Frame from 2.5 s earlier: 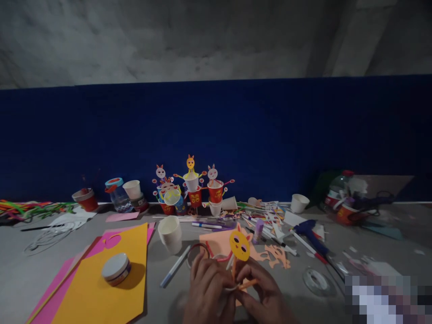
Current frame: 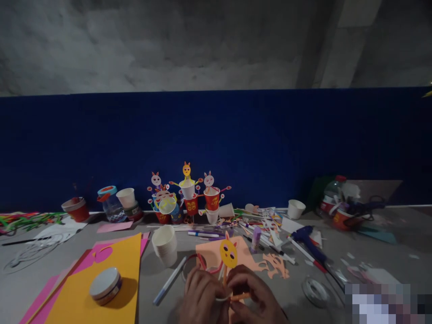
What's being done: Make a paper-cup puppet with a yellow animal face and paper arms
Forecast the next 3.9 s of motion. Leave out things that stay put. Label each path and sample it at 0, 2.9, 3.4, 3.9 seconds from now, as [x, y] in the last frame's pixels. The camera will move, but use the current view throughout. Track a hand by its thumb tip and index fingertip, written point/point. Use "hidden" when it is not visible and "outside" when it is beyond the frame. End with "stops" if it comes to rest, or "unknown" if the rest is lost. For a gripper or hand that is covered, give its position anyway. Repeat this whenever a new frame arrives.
paper-cup puppet with yellow animal face: [224, 277] hidden hidden [188, 281]
orange paper arm strip: [240, 296] hidden hidden [202, 300]
small pink paper piece: [114, 227] [85, 233] [225, 287] [235, 285]
right hand: [234, 303]/[231, 294] [90, 247]/[92, 237] [227, 293]/[231, 291] [235, 294]/[232, 289]

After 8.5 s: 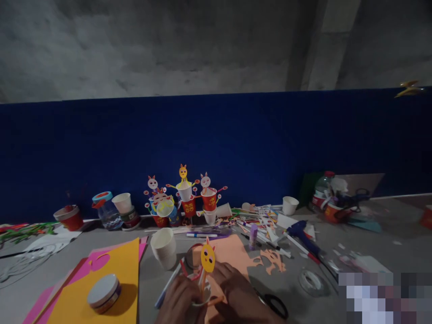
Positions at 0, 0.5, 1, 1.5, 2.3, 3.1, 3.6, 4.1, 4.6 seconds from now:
paper-cup puppet with yellow animal face: [203, 281] [218, 272] [221, 275] [225, 277] [230, 274] [213, 292] [209, 296] [213, 301] [180, 306]
orange paper arm strip: [215, 301] [231, 289] [237, 289] [241, 293] [246, 281] [235, 280] [230, 283] [236, 291] [226, 299]
left hand: [196, 297]/[200, 305] [214, 288]/[217, 294] [218, 290]/[223, 297] [219, 295]/[227, 298] [226, 296]/[231, 286] [211, 306]/[192, 276] [206, 310]/[185, 281] [210, 313]/[190, 281] [178, 312]/[157, 293]
right hand: [212, 303]/[203, 271] [231, 286]/[232, 277] [235, 290]/[233, 287] [235, 297]/[231, 292] [240, 292]/[237, 291] [237, 295]/[232, 285] [230, 299]/[227, 288] [231, 304]/[228, 291] [229, 288]/[232, 301]

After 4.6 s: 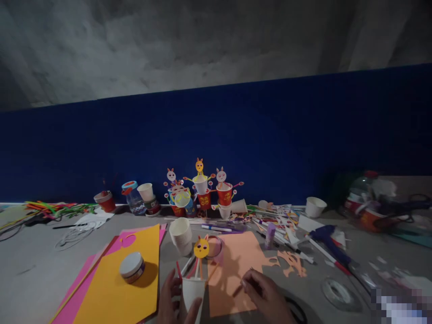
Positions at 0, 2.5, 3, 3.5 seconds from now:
paper-cup puppet with yellow animal face: [194, 288] hidden hidden [203, 278]
white paper scrap: hidden [283, 210] [301, 211] [246, 289]
right hand: [242, 280]/[244, 293] [280, 205]/[279, 202] [299, 202]/[300, 207] [265, 322]/[267, 318]

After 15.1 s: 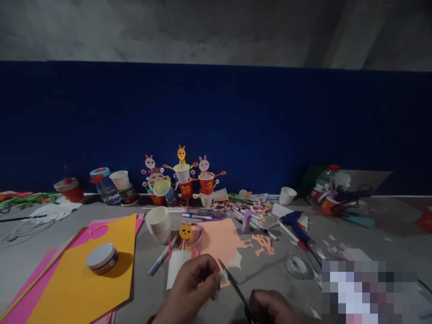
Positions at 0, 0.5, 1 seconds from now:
white paper scrap: [228, 265] [223, 272] [220, 271]

